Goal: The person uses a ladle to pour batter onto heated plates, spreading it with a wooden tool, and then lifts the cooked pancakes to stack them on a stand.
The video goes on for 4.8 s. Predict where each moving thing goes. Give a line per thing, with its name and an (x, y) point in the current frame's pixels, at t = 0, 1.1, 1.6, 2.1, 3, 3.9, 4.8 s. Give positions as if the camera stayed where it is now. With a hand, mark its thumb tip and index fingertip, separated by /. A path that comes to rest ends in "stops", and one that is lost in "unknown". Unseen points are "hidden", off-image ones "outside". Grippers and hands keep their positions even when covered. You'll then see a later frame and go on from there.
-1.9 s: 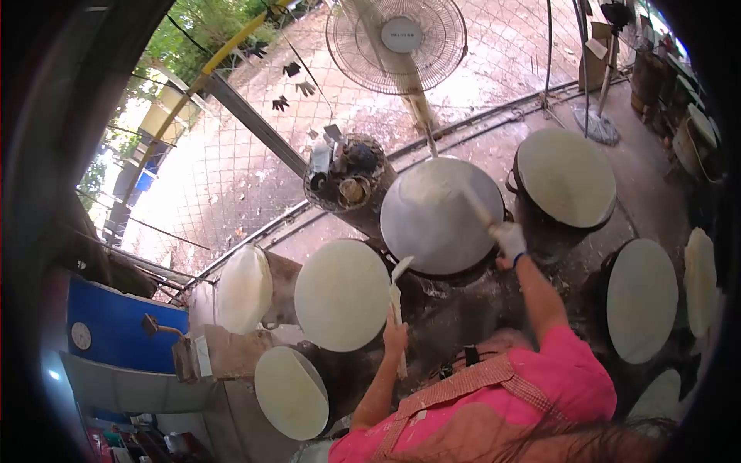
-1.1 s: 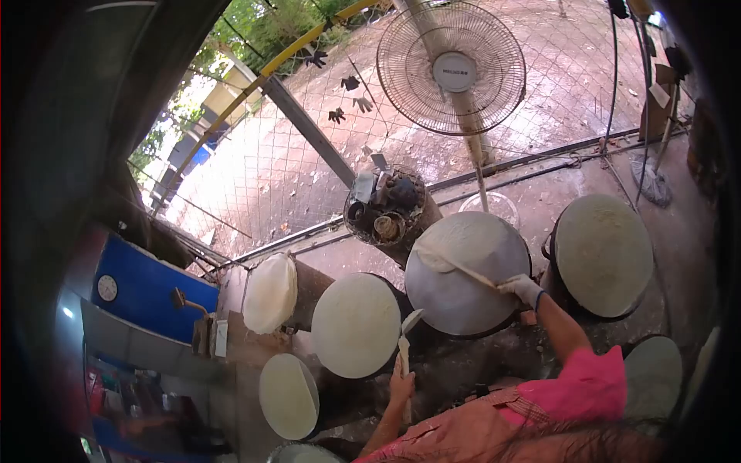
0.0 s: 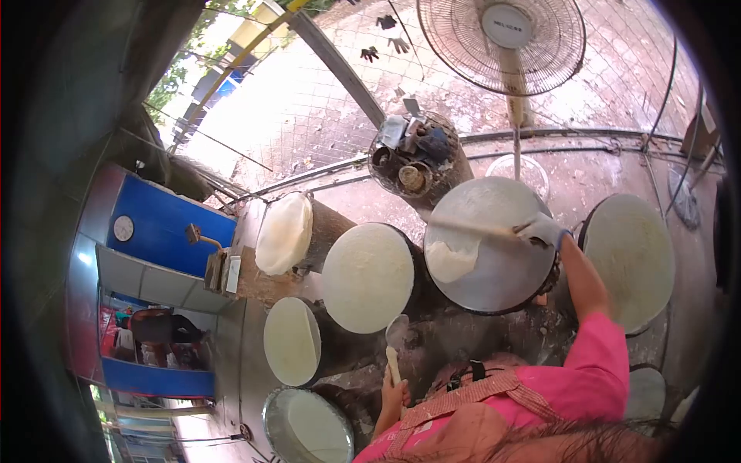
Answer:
metal ladle with pale handle: (393, 353) (371, 386) (357, 395) (379, 392) (420, 383) (385, 381) (438, 316)
long flat wooden spreader: (480, 230) (449, 314) (473, 326) (525, 300) (538, 222) (551, 263) (492, 308)
left hand: (408, 383)/(391, 364) (373, 414)/(365, 392) (359, 422)/(358, 403) unknown
right hand: (526, 242)/(522, 237) (470, 362)/(476, 356) (483, 359)/(490, 352) (525, 337)/(529, 333) (551, 251)/(557, 248) (552, 280)/(554, 278) (508, 359)/(512, 358)

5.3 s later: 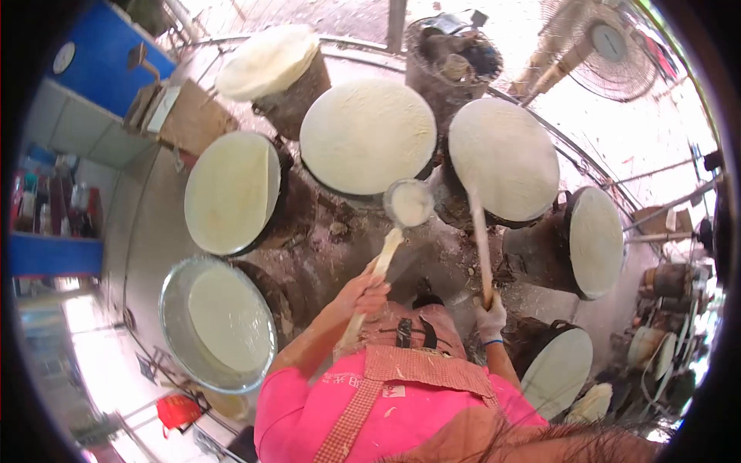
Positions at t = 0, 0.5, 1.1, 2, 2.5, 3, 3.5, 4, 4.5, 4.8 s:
metal ladle with pale handle: (390, 247) (335, 342) (342, 342) (273, 383) (262, 357) (236, 381) (227, 368) (354, 347) (462, 338) (474, 363)
long flat wooden spreader: (480, 241) (431, 217) (373, 223) (234, 240) (257, 114) (221, 219) (199, 261) (441, 288) (511, 418) outside
left hand: (378, 274)/(379, 281) (342, 369)/(345, 382) (348, 363)/(354, 378) (283, 393)/(288, 404) (271, 372)/(276, 383) (243, 387)/(246, 399) (221, 369)/(222, 381) (359, 343)/(343, 351) (447, 332)/(440, 329) (465, 357)/(460, 351)
right hand: (479, 301)/(489, 295) (440, 227)/(441, 226) (425, 232)/(425, 225) (269, 207)/(259, 202) (278, 144)/(281, 144) (231, 259)/(233, 258) (243, 292)/(249, 286) (433, 346)/(437, 339) (473, 429)/(469, 430) outside

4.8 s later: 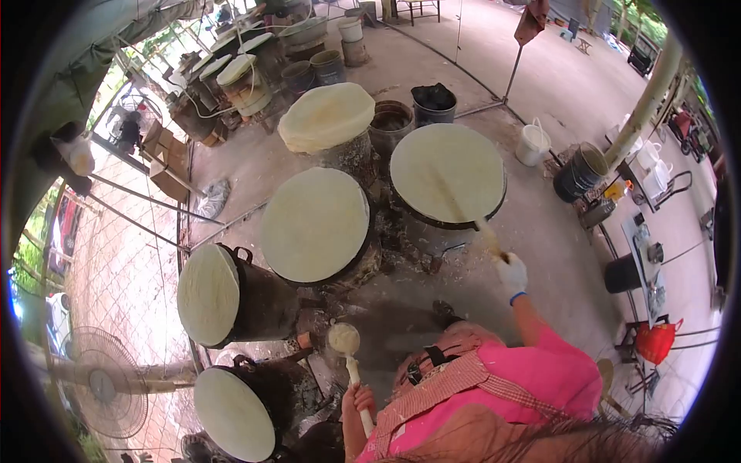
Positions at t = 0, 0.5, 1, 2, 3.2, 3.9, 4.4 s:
metal ladle with pale handle: (353, 369) (404, 314) (384, 342) (389, 324) (314, 318) (319, 315) (310, 331)
long flat wooden spreader: (468, 213) (503, 253) (429, 234) (369, 21) (369, 89) (344, 101) (335, 127)
large thin round pancake: (447, 172) (447, 172) (447, 170) (445, 66) (326, 115) stops
left hand: (355, 382)/(353, 396) (404, 328)/(403, 341) (385, 357)/(383, 372) (399, 336)/(402, 347) (307, 311)/(312, 322) (318, 320)/(322, 329) (324, 340)/(332, 346)
right hand: (497, 259)/(503, 256) (543, 287)/(546, 276) (478, 221)/(475, 212) (434, 19)/(436, 17) (355, 118)/(356, 116) (329, 132)/(330, 135) (333, 140)/(340, 141)

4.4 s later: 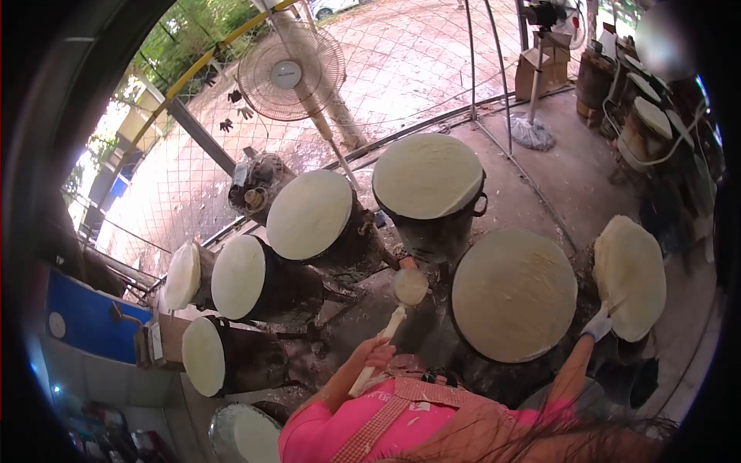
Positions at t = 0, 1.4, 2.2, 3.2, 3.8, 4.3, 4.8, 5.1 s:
metal ladle with pale handle: (394, 321) (335, 279) (328, 296) (320, 293) (324, 279) (334, 280) (334, 276) (357, 274)
long flat wooden spreader: (619, 303) (440, 166) (394, 241) (404, 230) (389, 227) (391, 213) (496, 72) (654, 123)
large thin round pancake: (427, 176) (427, 176) (427, 176) (427, 176) (420, 172) (419, 169) (451, 89) (567, 110)
left hand: (385, 335)/(378, 345) (332, 287)/(325, 294) (326, 306)/(319, 315) (316, 304)/(313, 309) (317, 276)/(309, 281) (320, 281)/(314, 286) (317, 271)/(312, 276) (366, 254)/(360, 255)
right hand: (605, 305)/(604, 310) (454, 194)/(462, 201) (430, 255)/(435, 268) (440, 262)/(447, 258) (441, 213)/(436, 199) (446, 192)/(443, 189) (489, 85)/(492, 89) (610, 149)/(609, 148)

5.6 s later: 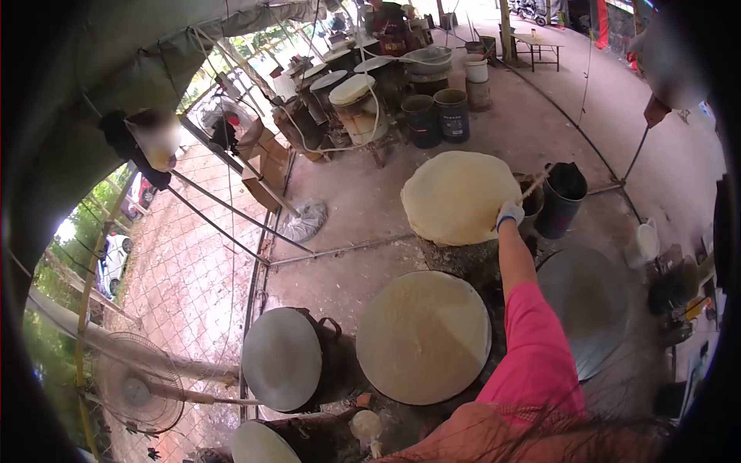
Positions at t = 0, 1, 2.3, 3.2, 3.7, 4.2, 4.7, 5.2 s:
metal ladle with pale handle: (372, 439) outside hidden outside (602, 325) (587, 287) (529, 399) (531, 403)
long flat wooden spreader: (533, 188) outside hidden outside (638, 332) (621, 315) (613, 314) (592, 325)
left hand: (363, 431)/(363, 435) outside unknown
right hand: (510, 198)/(509, 196) outside unknown

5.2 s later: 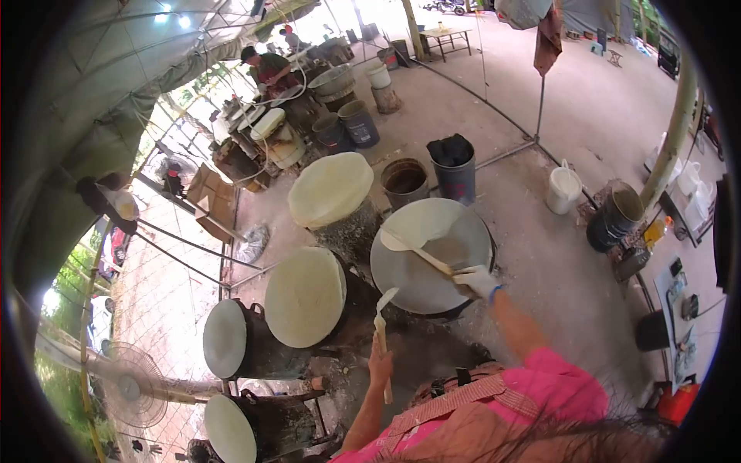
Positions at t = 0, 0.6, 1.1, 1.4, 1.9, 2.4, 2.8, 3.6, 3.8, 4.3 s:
metal ladle with pale handle: (381, 331) (384, 333) (391, 368) (394, 389) (392, 405) (394, 414) (376, 419) (368, 419) (385, 408) (405, 387)
long flat wooden spreader: (424, 256) (440, 238) (433, 260) (414, 244) (424, 270) (450, 280) (454, 320) (474, 289) (479, 294) (477, 265)
left hand: (390, 350)/(375, 330) (397, 354)/(378, 339) (410, 384)/(388, 374) (412, 406)/(391, 389) (413, 415)/(391, 408) (412, 426)/(392, 418) (387, 434)/(375, 422) (374, 438)/(376, 448) (382, 429)/(384, 441) (402, 401)/(400, 412)
right hand: (461, 275)/(460, 274) (471, 246)/(470, 249) (475, 252)/(476, 254) (457, 237)/(458, 238) (470, 247)/(471, 246) (497, 250)/(495, 248) (480, 348)/(480, 345) (478, 317)/(481, 313) (495, 320)/(497, 316) (493, 290)/(496, 288)

